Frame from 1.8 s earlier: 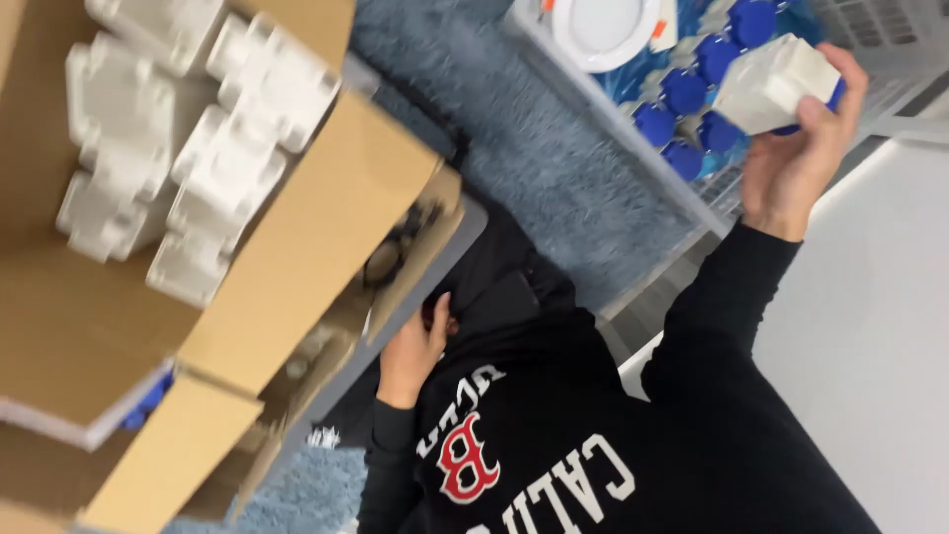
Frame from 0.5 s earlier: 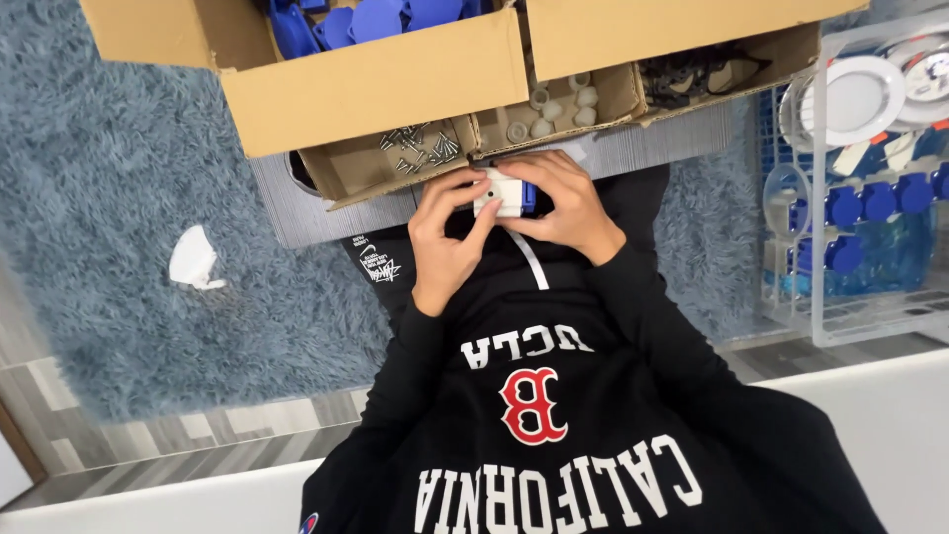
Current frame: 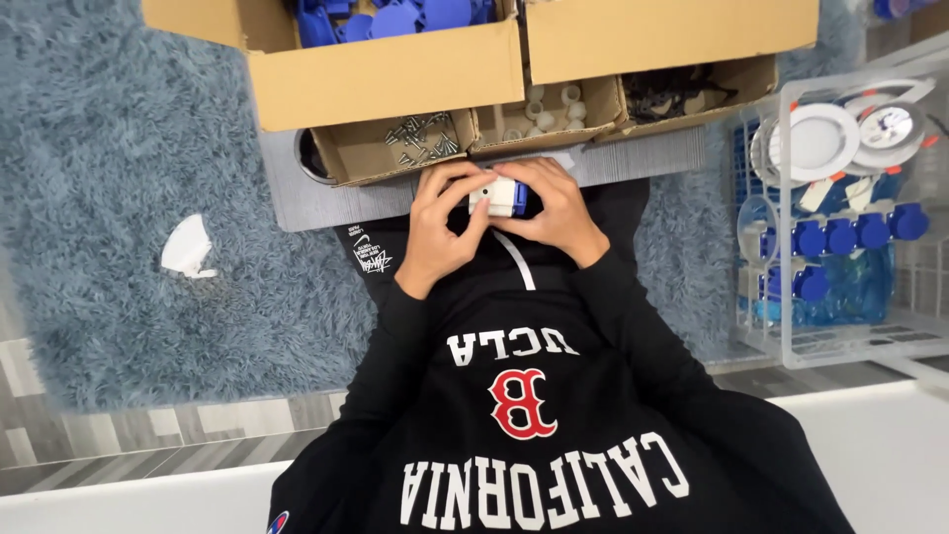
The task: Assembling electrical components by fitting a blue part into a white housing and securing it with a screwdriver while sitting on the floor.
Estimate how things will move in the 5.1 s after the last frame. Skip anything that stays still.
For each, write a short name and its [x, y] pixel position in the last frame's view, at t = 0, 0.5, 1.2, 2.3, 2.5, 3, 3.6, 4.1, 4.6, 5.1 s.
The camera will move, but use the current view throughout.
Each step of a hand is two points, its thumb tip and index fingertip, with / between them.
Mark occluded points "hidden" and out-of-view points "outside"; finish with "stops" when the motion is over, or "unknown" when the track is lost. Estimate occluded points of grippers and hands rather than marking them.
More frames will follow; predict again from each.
orange-handled screwdriver: hidden hidden hidden hidden hidden hidden [547, 219] [563, 218] [680, 218] [657, 209]
small white plastic plug: [485, 194] [482, 190] [482, 191] [462, 191] [451, 196] hidden hidden hidden hidden hidden
left hand: [488, 198]/[495, 178] [493, 200]/[496, 172] [494, 197]/[489, 186] [472, 201]/[462, 196] [440, 190]/[473, 171] [515, 154]/[510, 145] [515, 205]/[514, 175] stops
right hand: [485, 212]/[497, 166] [485, 210]/[496, 166] [487, 210]/[501, 166] [486, 213]/[498, 167] [486, 213]/[499, 169] [487, 216]/[502, 169] [540, 233]/[545, 210] [574, 227]/[574, 216] [715, 228]/[718, 204] [691, 209]/[687, 195]

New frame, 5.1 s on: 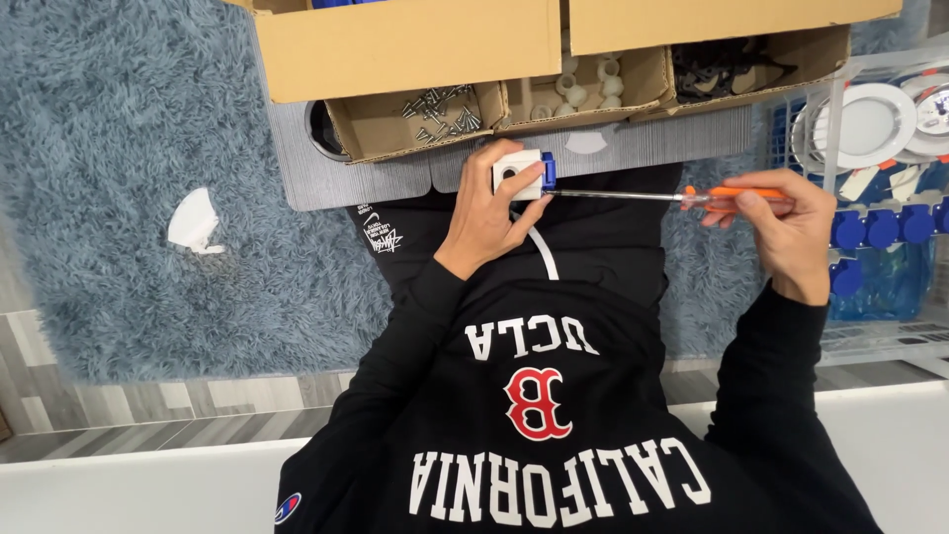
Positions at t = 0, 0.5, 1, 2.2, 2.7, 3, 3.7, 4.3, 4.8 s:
orange-handled screwdriver: [697, 197] [688, 193] [681, 198] [676, 193] [679, 193] [678, 194] [681, 194] stops
right hand: [736, 198]/[732, 183] [720, 196]/[718, 185] [725, 173]/[705, 184] [716, 174]/[701, 167] [719, 201]/[708, 165] [710, 198]/[725, 173] [702, 216]/[716, 171] [721, 178]/[710, 180] [716, 200]/[713, 182]

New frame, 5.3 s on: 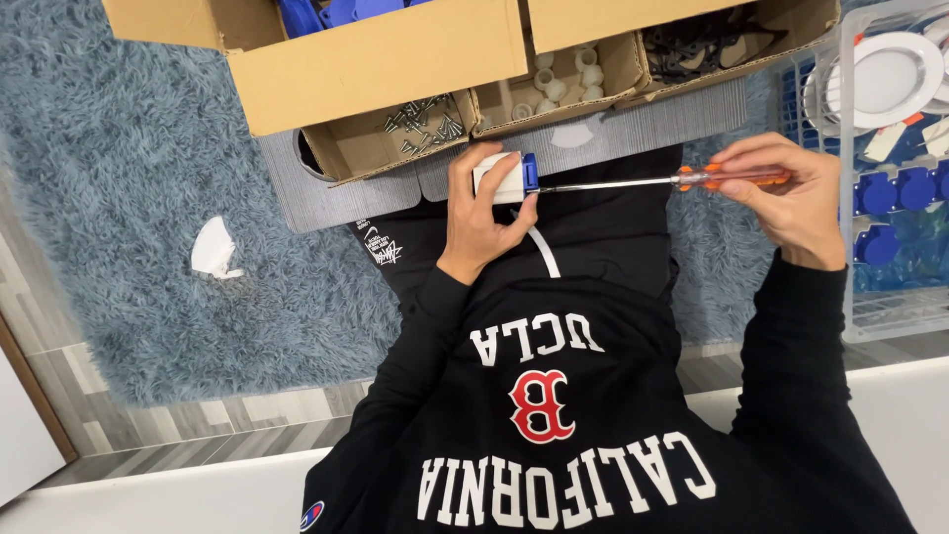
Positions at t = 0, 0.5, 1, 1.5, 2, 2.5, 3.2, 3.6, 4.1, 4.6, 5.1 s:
orange-handled screwdriver: [690, 178] [710, 176] [703, 163] [701, 175] [681, 181] [677, 183] [677, 183] [676, 180] [680, 172] [686, 176] [688, 177]
left hand: [531, 193]/[516, 155] [486, 172]/[490, 174] [529, 208]/[506, 155] [513, 202]/[519, 167] [516, 193]/[526, 159] stops
right hand: [722, 191]/[733, 168] [751, 190]/[761, 164] [743, 183]/[749, 160] [754, 172]/[754, 159] [729, 177]/[730, 163] [721, 171]/[710, 175] [714, 168]/[711, 163] [723, 155]/[707, 151] [706, 190]/[713, 148] [718, 202]/[734, 159] [721, 197]/[734, 163]

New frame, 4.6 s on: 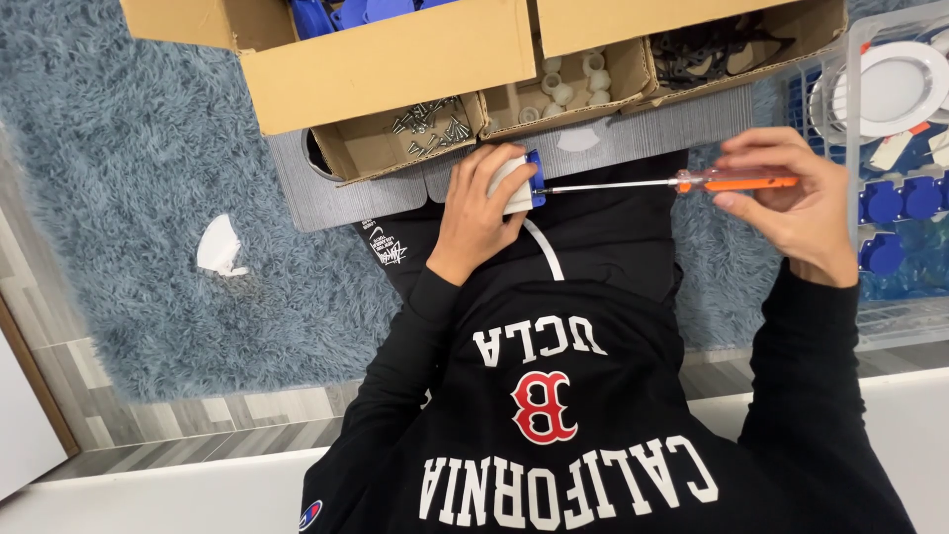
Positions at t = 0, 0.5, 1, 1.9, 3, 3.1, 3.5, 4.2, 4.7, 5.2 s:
white socket housing with blue cap: [515, 182] [516, 182] [514, 181] [504, 172] [497, 174] [495, 177] [488, 188] [504, 173] stops
orange-handled screwdriver: [688, 181] [690, 182] [688, 174] [686, 162] [706, 172] [703, 175] [712, 167] [707, 142] [707, 151] [698, 165]
left hand: [523, 197]/[532, 163] [524, 197]/[533, 164] [541, 200]/[532, 161] [525, 187]/[524, 157] [530, 184]/[533, 167] [523, 186]/[529, 172] [439, 158]/[442, 148] [525, 205]/[513, 143] [512, 189]/[510, 142] [533, 188]/[521, 167]
right hand: [720, 206]/[736, 164] [723, 202]/[736, 168] [720, 191]/[736, 162] [719, 159]/[710, 147] [740, 170]/[738, 158] [742, 174]/[737, 160] [752, 165]/[747, 153] [763, 152]/[757, 124] [774, 144]/[769, 131] [760, 156]/[763, 144]

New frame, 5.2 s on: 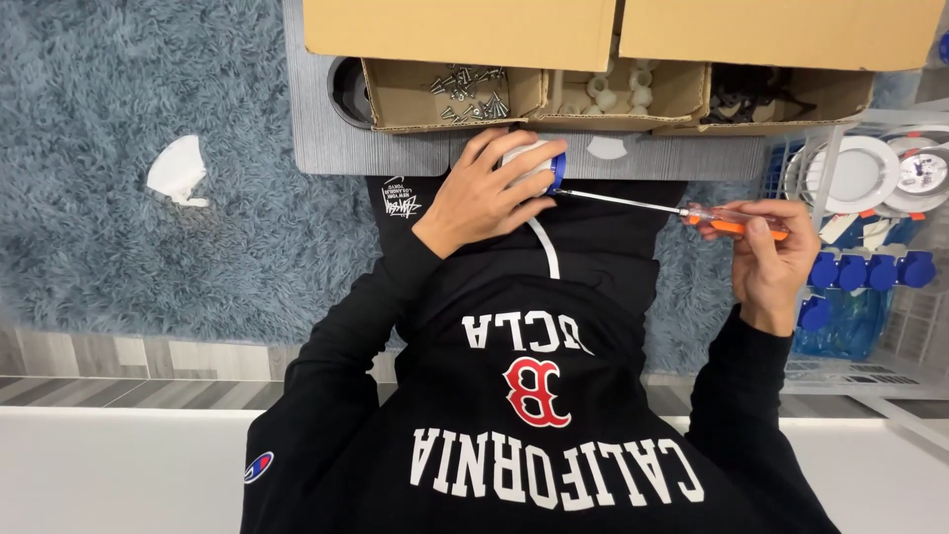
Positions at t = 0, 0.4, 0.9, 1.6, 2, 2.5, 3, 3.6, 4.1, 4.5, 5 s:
left hand: [553, 196]/[550, 172] [550, 193]/[555, 170] [548, 194]/[561, 175] [548, 194]/[564, 176] [546, 194]/[563, 177] [547, 196]/[565, 177] [549, 195]/[567, 178] [543, 200]/[564, 180] stops
right hand: [753, 219]/[756, 210] [749, 218]/[748, 209] [732, 219]/[727, 212] [735, 215]/[716, 185] [712, 237]/[739, 205] [715, 223]/[726, 213] [714, 212]/[714, 209] [719, 198]/[721, 200] [725, 200]/[705, 205] [715, 227]/[736, 205] [705, 226]/[716, 210]

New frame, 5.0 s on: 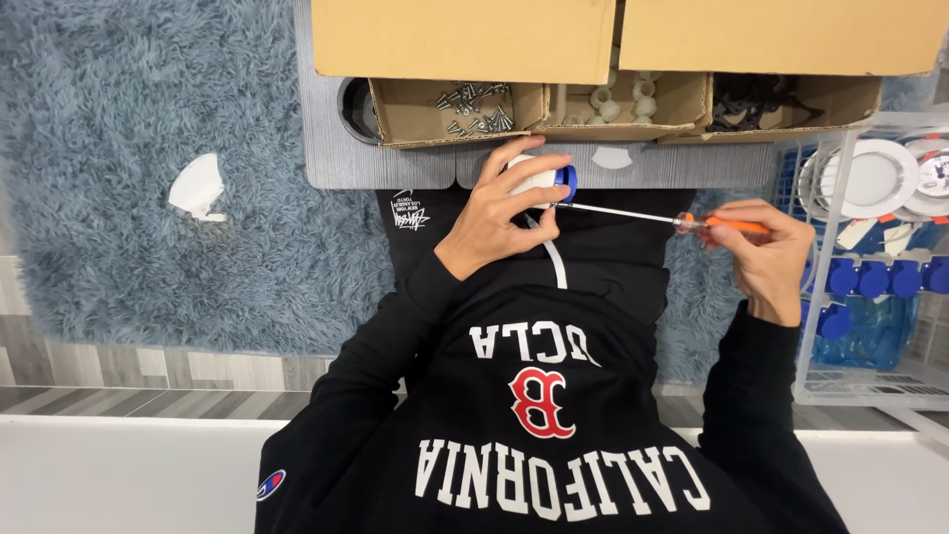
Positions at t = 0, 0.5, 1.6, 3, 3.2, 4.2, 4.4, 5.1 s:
orange-handled screwdriver: [690, 223] [685, 225] [697, 212] [724, 211] [719, 212] [700, 213] [699, 213] [691, 208]
left hand: [546, 207]/[566, 196] [546, 210]/[562, 198] [563, 189]/[571, 183] [549, 195]/[530, 135] [542, 196]/[539, 137] [561, 197]/[568, 169] stops
right hand: [712, 231]/[722, 216] [710, 233]/[714, 220] [709, 227]/[726, 213] [773, 221]/[794, 210] [770, 217]/[788, 206] [745, 215]/[759, 205] [746, 210]/[755, 202] [729, 220]/[728, 187]

